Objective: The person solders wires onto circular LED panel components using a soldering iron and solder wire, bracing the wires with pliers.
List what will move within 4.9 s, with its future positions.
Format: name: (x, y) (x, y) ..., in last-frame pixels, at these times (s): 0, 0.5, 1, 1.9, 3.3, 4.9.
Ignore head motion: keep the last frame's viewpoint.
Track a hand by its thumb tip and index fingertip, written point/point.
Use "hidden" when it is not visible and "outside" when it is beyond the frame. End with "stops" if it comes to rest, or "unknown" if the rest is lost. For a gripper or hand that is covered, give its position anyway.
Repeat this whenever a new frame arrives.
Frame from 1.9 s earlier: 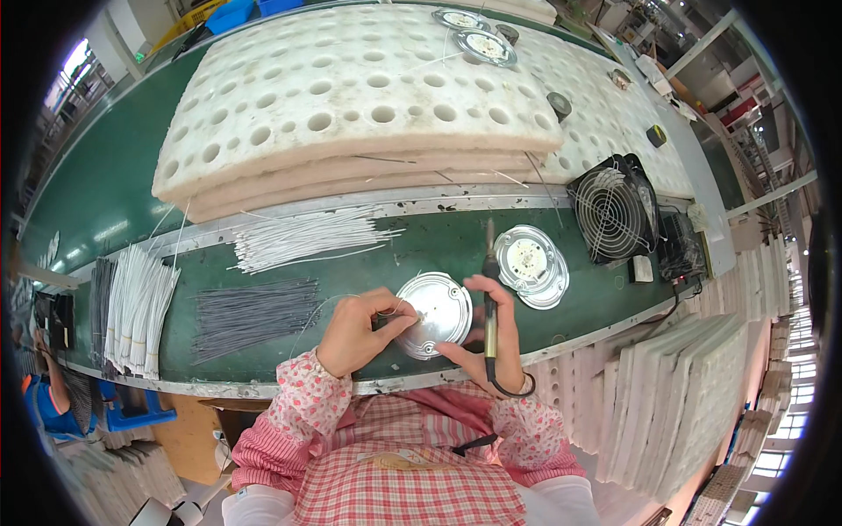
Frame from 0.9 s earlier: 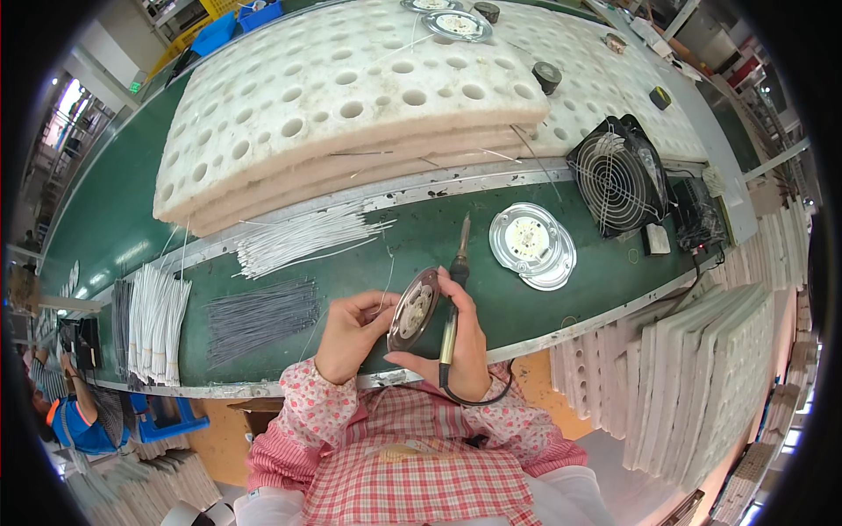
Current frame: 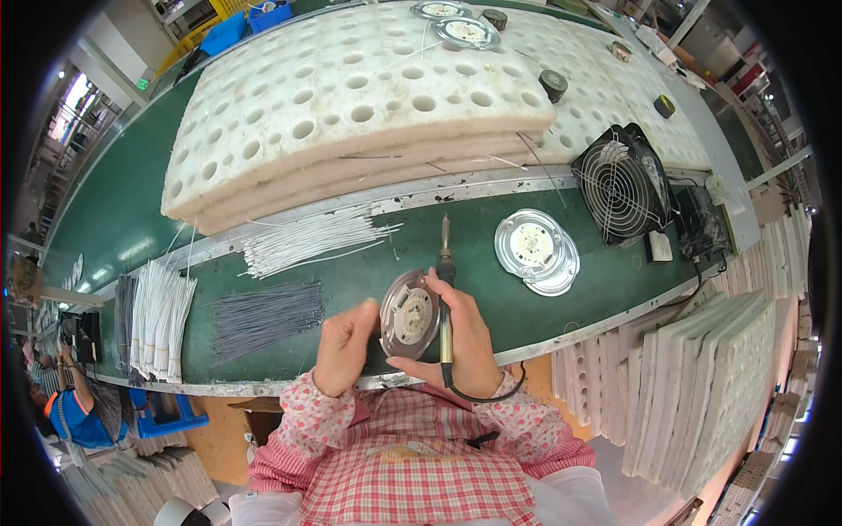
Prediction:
soldering iron: (446, 302) (451, 302) (457, 306) (493, 339) (453, 307) (508, 300)
thin solder wire: (384, 274) (380, 268) (325, 340) (327, 317) (329, 345) (298, 227)
round LED panel: (410, 316) (412, 311) (413, 308) (422, 309) (419, 311) (464, 280)
left hand: (385, 321)/(388, 313) (419, 309)/(403, 295) (407, 357)/(399, 351) (408, 327)/(396, 330) (395, 340)/(414, 305) (364, 231)/(360, 219)
right hand: (397, 362)/(432, 279) (419, 354)/(435, 288) (457, 343)/(441, 324) (474, 334)/(469, 323) (425, 346)/(441, 293) (481, 300)/(495, 280)

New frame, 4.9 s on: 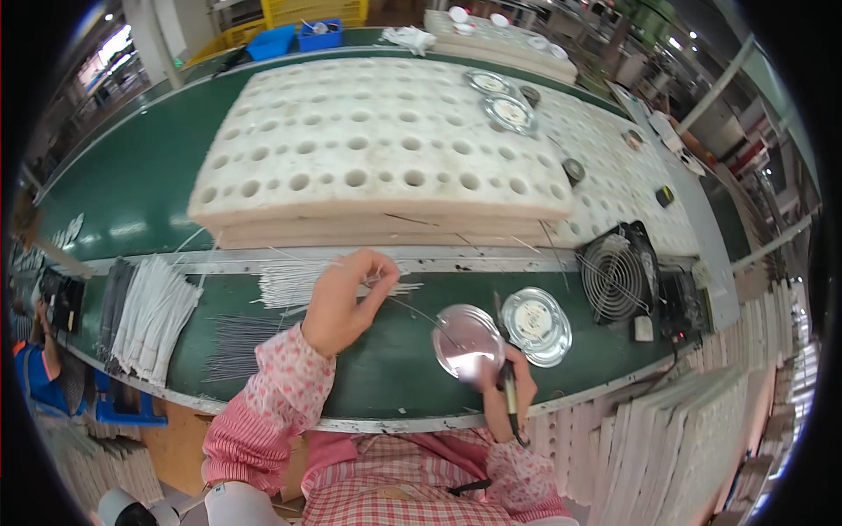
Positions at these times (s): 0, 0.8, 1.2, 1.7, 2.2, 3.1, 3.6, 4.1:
soldering iron: (507, 366) (501, 366) (481, 380) (469, 344) (462, 357) (497, 410) (488, 409) (489, 412)
thin solder wire: (329, 267) (374, 344) (378, 347) (360, 341) (364, 341) (345, 351) (346, 355) (337, 367)
round LED panel: (468, 343) (467, 347) (460, 372) (438, 362) (430, 365) stops
gray lead wire: (418, 313) (417, 287) (459, 314) (456, 296) (484, 294) (485, 332) stops
white lead wire: (375, 280) (372, 354) (369, 357) (345, 354) (339, 352) stops
left hand: (392, 285)/(391, 273) (452, 361)/(457, 352) (444, 375)/(449, 366) (419, 364)/(422, 353) (426, 362)/(417, 355) (416, 378)/(413, 376) (420, 377)/(414, 377) (401, 380)/(423, 362)
right hand: (482, 363)/(496, 346) (476, 366)/(492, 348) (446, 402)/(473, 369) (420, 404)/(468, 317) (406, 398)/(465, 331) (480, 403)/(476, 387) (478, 407)/(469, 396) (478, 407)/(469, 397)

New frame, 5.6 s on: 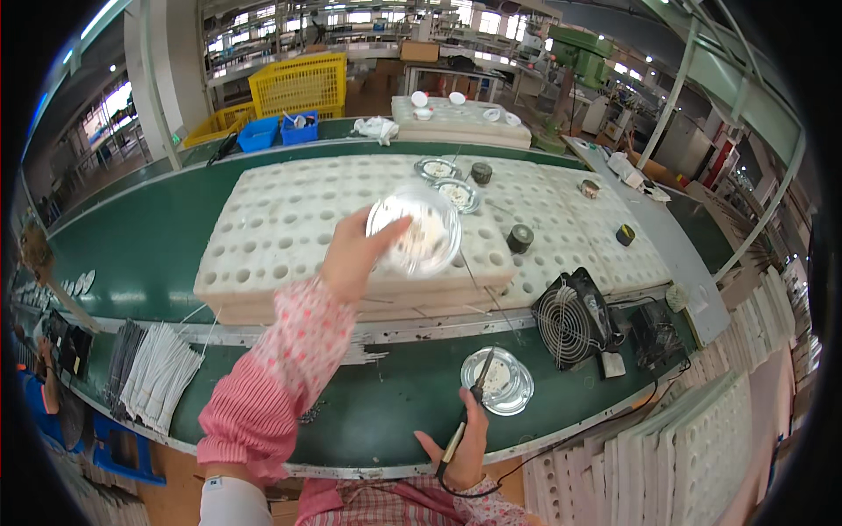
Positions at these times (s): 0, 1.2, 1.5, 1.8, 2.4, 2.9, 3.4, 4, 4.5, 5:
soldering iron: (467, 410) (454, 399) (439, 413) (437, 418) (452, 418) (448, 420) (435, 425) (409, 409) stops
thin solder wire: hidden (235, 415) (217, 405) (211, 398) (326, 416) (322, 423) (323, 406) stops
round LED panel: (414, 233) (459, 231) stops
round LED panel: (491, 375) (434, 402) (404, 411) (409, 412) (412, 412) (408, 413) (399, 423) (385, 426) stops
gray lead wire: hidden hidden (272, 408) (241, 384) (387, 419) (387, 423) (368, 429) (349, 428) hidden hidden
left hand: (409, 227)/(408, 219) (286, 410)/(282, 407) (275, 417)/(274, 414) (257, 399)/(258, 386) (401, 422)/(401, 416) (399, 428)/(401, 420) (384, 434)/(388, 424) (368, 429)/(372, 420) (384, 426)/(379, 420) (391, 427)/(379, 421)
right hand: (419, 436)/(469, 396) (427, 430)/(448, 389) (412, 452)/(425, 407) (421, 440)/(426, 410) (427, 422)/(442, 400) (425, 427)/(437, 402) (388, 459)/(422, 404) (373, 465)/(398, 392) (373, 457)/(402, 395) (374, 452)/(407, 395)

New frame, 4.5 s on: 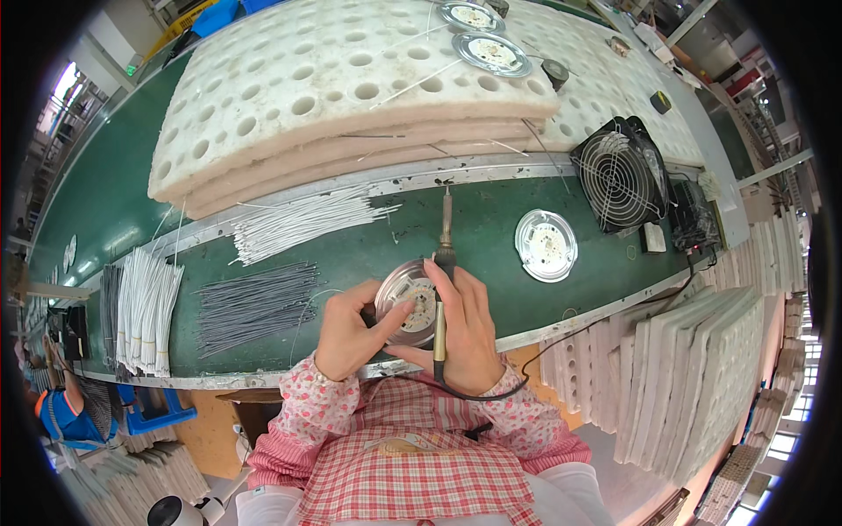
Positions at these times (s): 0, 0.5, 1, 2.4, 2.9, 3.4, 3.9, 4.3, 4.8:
soldering iron: (442, 283) (446, 278) (490, 331) (494, 334) (501, 328) (450, 296) (501, 336) (496, 288) (496, 296)
thin solder wire: (324, 292) (326, 288) (303, 294) (330, 313) (328, 328) (312, 236) (335, 258) (356, 277) (352, 290)
round LED panel: (410, 305) (414, 304) (411, 299) (420, 297) (418, 297) (417, 299) (451, 336) (454, 274) (455, 279)
gray lead wire: hidden hidden hidden hidden hidden (294, 266) (322, 259) (348, 254) (350, 255)
white lead wire: hidden hidden hidden hidden hidden hidden (355, 195) (345, 284) (346, 300)
left hand: (407, 305)/(400, 297) (416, 306)/(399, 298) (368, 292)/(364, 288) (399, 314)/(403, 297) (383, 324)/(410, 294) (380, 241)/(382, 227) (380, 199)/(376, 192) (430, 291)/(431, 279) (437, 293)/(441, 281)
right hand: (397, 348)/(430, 264) (398, 340)/(435, 262) (461, 332)/(469, 304) (487, 324)/(473, 319) (490, 321)/(483, 306) (408, 345)/(440, 274) (477, 348)/(484, 319) (469, 295)/(482, 272) (470, 300)/(480, 276)

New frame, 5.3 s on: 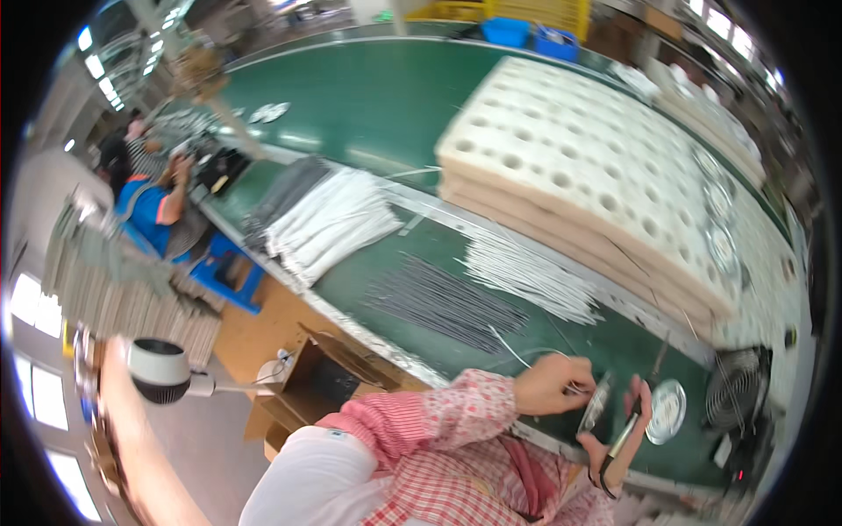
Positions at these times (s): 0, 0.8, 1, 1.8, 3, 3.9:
soldering iron: (637, 410) (607, 394) (601, 398) (607, 398) (595, 451) (596, 450)
thin solder wire: (528, 345) (525, 341) hidden hidden (489, 350) (488, 366)
round LED panel: (596, 404) (567, 389) (570, 390) (581, 381) (557, 393) (554, 397)
white lead wire: (520, 358) (506, 348) (488, 346) (501, 341) (493, 345) (491, 347)
left hand: (575, 398)/(584, 388) (562, 385)/(571, 380) (561, 390)/(568, 383) (584, 380)/(573, 360) (544, 394)/(538, 391) (529, 391)/(566, 383)
right hand: (572, 432)/(635, 383) (540, 420)/(610, 365) (549, 424)/(610, 364) (568, 400)/(612, 375) (588, 442)/(593, 428) (591, 439)/(591, 430)

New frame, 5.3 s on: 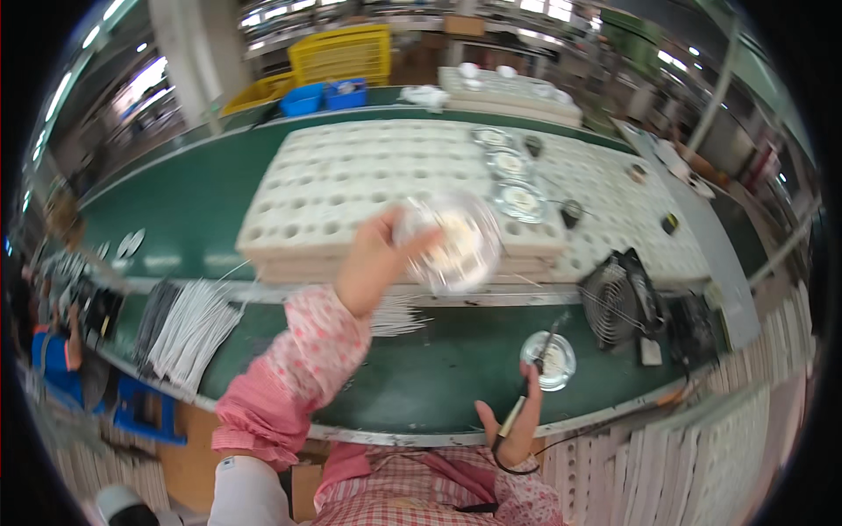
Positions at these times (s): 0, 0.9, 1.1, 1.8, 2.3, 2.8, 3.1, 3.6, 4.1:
soldering iron: (526, 384) (527, 392) (543, 387) (489, 391) (494, 387) (488, 387) (483, 382) (478, 389) (466, 385)
thin solder wire: hidden hidden hidden (274, 380) (297, 358) (362, 372) (363, 375) (364, 375) (367, 367)
round LED panel: (447, 243) (458, 134) (464, 141) (464, 141) (464, 141) (464, 141) (464, 141) (464, 141) hidden
round LED panel: (549, 360) (549, 360) (549, 360) (464, 398) (464, 397) (468, 391) (456, 398) (448, 401) (440, 390)
gray lead wire: hidden hidden hidden (323, 367) (356, 363) (420, 391) (418, 397) hidden hidden
left hand: (442, 234)/(440, 222) (444, 131)/(409, 124) (399, 101)/(393, 111) (325, 381)/(326, 371) (370, 372)/(378, 361) (446, 396)/(450, 387) (444, 401)/(447, 391) (431, 393)/(436, 396) (436, 381)/(420, 369)
right hand: (477, 407)/(529, 369) (493, 407)/(526, 378) (515, 400)/(540, 367) (451, 433)/(487, 368) (446, 432)/(491, 364) (482, 422)/(480, 357) (434, 447)/(479, 363) (420, 441)/(471, 370) (417, 419)/(467, 367)

